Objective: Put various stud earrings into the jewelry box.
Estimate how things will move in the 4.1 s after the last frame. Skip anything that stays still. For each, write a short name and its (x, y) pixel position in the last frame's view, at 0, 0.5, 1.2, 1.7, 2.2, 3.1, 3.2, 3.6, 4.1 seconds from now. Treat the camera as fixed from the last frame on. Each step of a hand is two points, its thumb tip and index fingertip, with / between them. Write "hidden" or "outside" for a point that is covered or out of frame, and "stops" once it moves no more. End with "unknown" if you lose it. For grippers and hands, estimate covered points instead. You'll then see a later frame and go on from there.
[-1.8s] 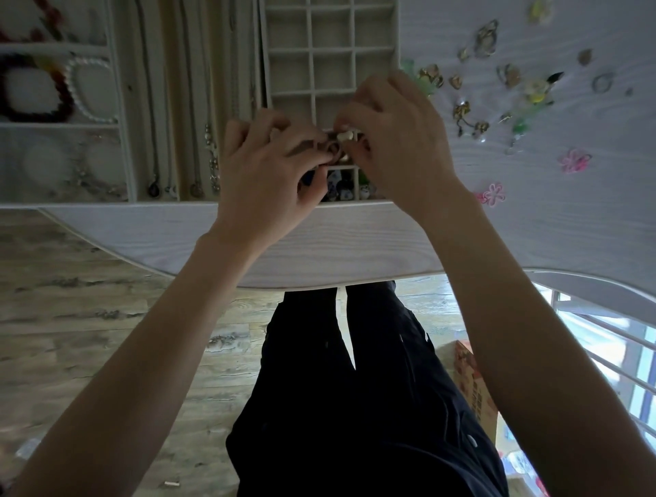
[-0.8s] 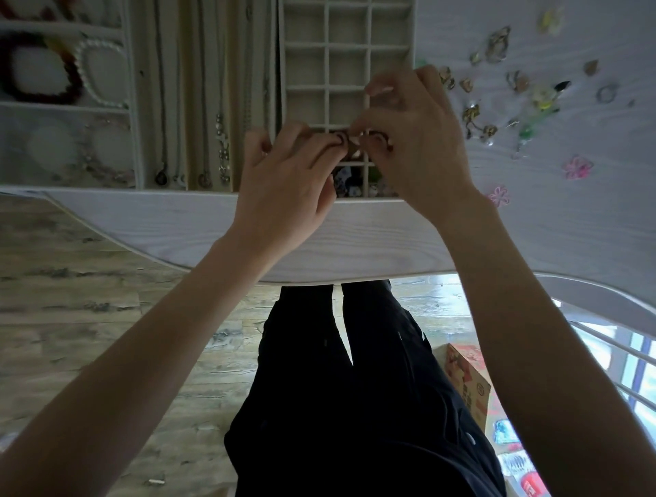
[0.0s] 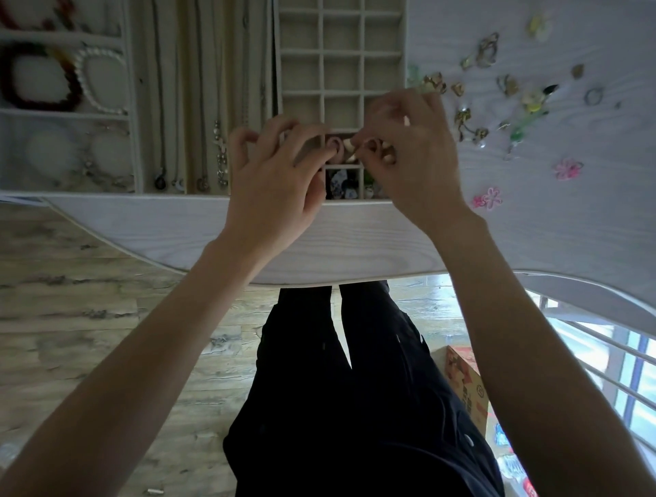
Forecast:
yellow flower stud earring: (533, 102) (533, 102) (533, 102) (533, 102) (533, 99) (300, 156) (297, 154) stops
left hand: (312, 164)/(324, 147) (313, 161)/(324, 151) (340, 160)/(350, 142) (452, 107)/(454, 85) (457, 124)/(459, 106) (274, 151)/(271, 129) (280, 154)/(276, 134) (283, 146)/(279, 133) (291, 154)/(283, 142)
right hand: (363, 144)/(361, 140) (363, 148)/(360, 141) (385, 137)/(381, 132) (541, 135)/(535, 116) (533, 108)/(539, 90) (307, 137)/(307, 116) (335, 134)/(328, 124) (300, 150)/(306, 146) (306, 135)/(309, 143)

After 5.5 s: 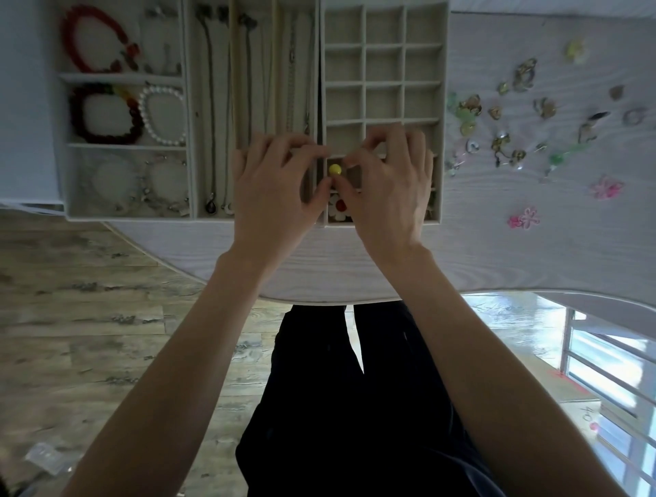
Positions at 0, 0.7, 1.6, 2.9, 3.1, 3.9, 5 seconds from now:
yellow flower stud earring: (576, 50) (576, 50) (577, 46) (343, 181) (334, 179) (336, 181) (334, 174)
left hand: (327, 174)/(320, 150) (326, 172)/(321, 153) (530, 68)/(521, 32) (324, 184)/(317, 153) (326, 184)/(319, 158) (326, 183)/(317, 158) (318, 176)/(323, 165)
right hand: (333, 177)/(352, 170) (335, 175)/(356, 169) (577, 56)/(574, 35) (345, 186)/(354, 175) (344, 170)/(350, 169) (335, 179)/(345, 171) (330, 179)/(346, 173)

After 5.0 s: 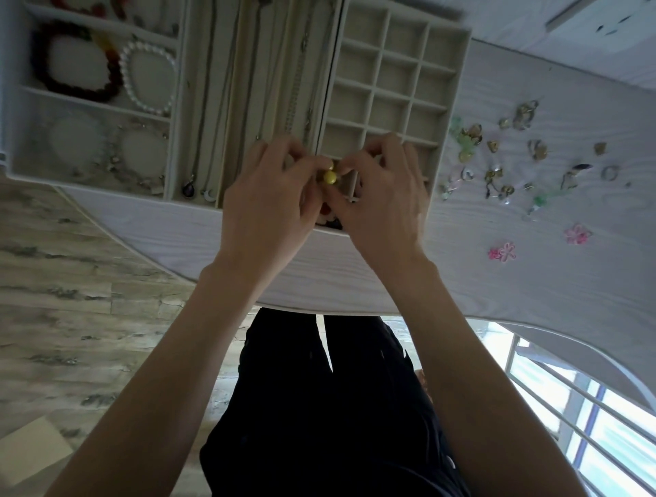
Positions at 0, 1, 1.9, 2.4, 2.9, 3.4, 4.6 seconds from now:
gold crescent earring: (524, 118) (524, 118) (524, 118) (524, 118) (524, 118) (524, 118) (503, 139)
left hand: (314, 177)/(320, 166) (312, 169)/(318, 156) (315, 169)/(320, 159) (317, 173)/(321, 158) (452, 205)/(456, 185) (476, 138)/(482, 123) (380, 142)/(368, 119)
right hand: (324, 182)/(342, 178) (343, 185)/(349, 175) (343, 184)/(352, 173) (339, 183)/(348, 174) (472, 205)/(466, 195) (546, 140)/(552, 110) (499, 146)/(505, 123)

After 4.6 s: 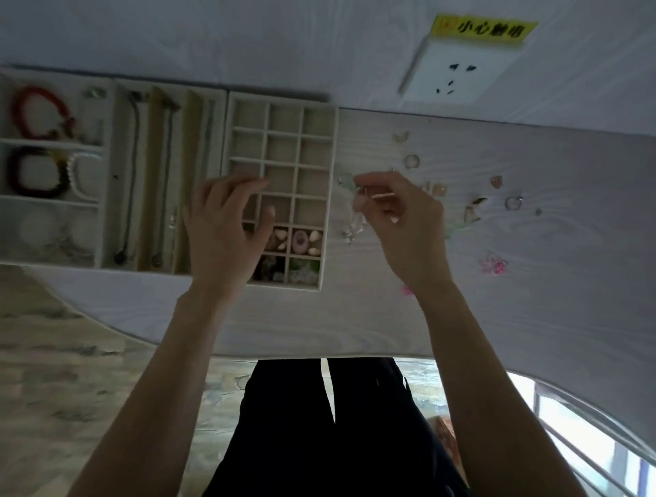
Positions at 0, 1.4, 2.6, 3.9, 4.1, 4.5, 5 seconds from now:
gold crescent earring: (363, 191) (314, 149) (306, 151) stops
gold and pearl earring: (392, 227) (392, 227) (392, 227) (392, 227) (392, 227) (392, 227) (417, 221)
left hand: (268, 203)/(261, 185) (275, 188)/(270, 159) (303, 198)/(304, 163) (330, 203)/(331, 165) stops
right hand: (362, 196)/(358, 178) (315, 131)/(327, 138) (342, 153)/(333, 156) (432, 226)/(432, 207) (418, 249)/(419, 228) (430, 244)/(426, 232) (423, 214)/(422, 213)

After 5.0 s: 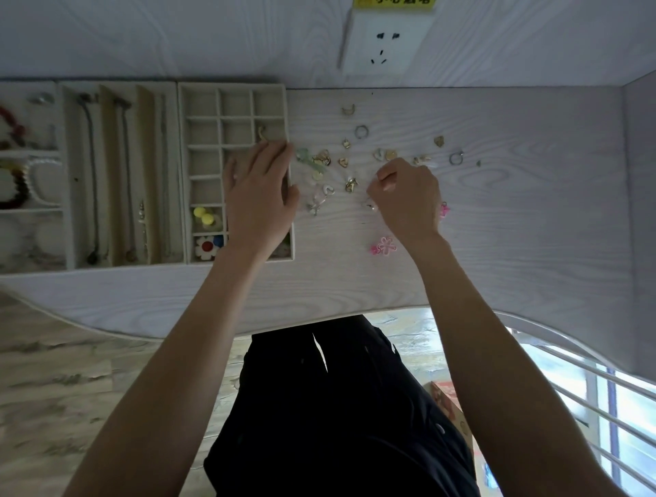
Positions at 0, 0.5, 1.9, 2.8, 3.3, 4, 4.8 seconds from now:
gold and pearl earring: (373, 184) (363, 179) (270, 193) (266, 190) (267, 189) hidden hidden
left hand: (292, 182)/(288, 146) (369, 191)/(375, 168) (250, 198)/(255, 191) (248, 204)/(263, 201) (248, 203)/(260, 201) (285, 195)/(282, 173) (292, 202)/(291, 178)
right hand: (377, 177)/(377, 177) (386, 158)/(385, 156) (286, 198)/(288, 196) (277, 184)/(283, 190) (280, 190)/(284, 190) (373, 196)/(362, 190) (401, 246)/(418, 222)

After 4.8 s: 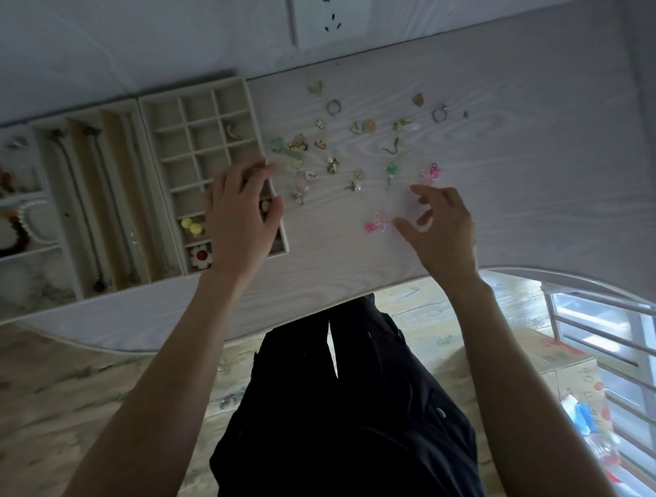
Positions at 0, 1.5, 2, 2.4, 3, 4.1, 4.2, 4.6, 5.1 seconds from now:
pale pink dangling earring: (301, 191) (293, 186) (328, 173) (270, 211) (289, 190) (325, 178) (330, 177) (318, 175) (219, 190)
left hand: (275, 196)/(270, 171) (278, 198)/(273, 174) (284, 194)/(274, 171) (262, 199)/(258, 183) (289, 208)/(279, 174) (323, 170)/(312, 162) (328, 174)/(319, 165) (311, 178)/(311, 151) (205, 180)/(209, 172)
right hand: (396, 218)/(410, 190) (291, 187)/(297, 176) (330, 158)/(332, 156) (265, 172)/(264, 165) (309, 166)/(308, 161) (339, 168)/(341, 142) (345, 163)/(347, 144) (321, 168)/(333, 152) (233, 197)/(236, 188)

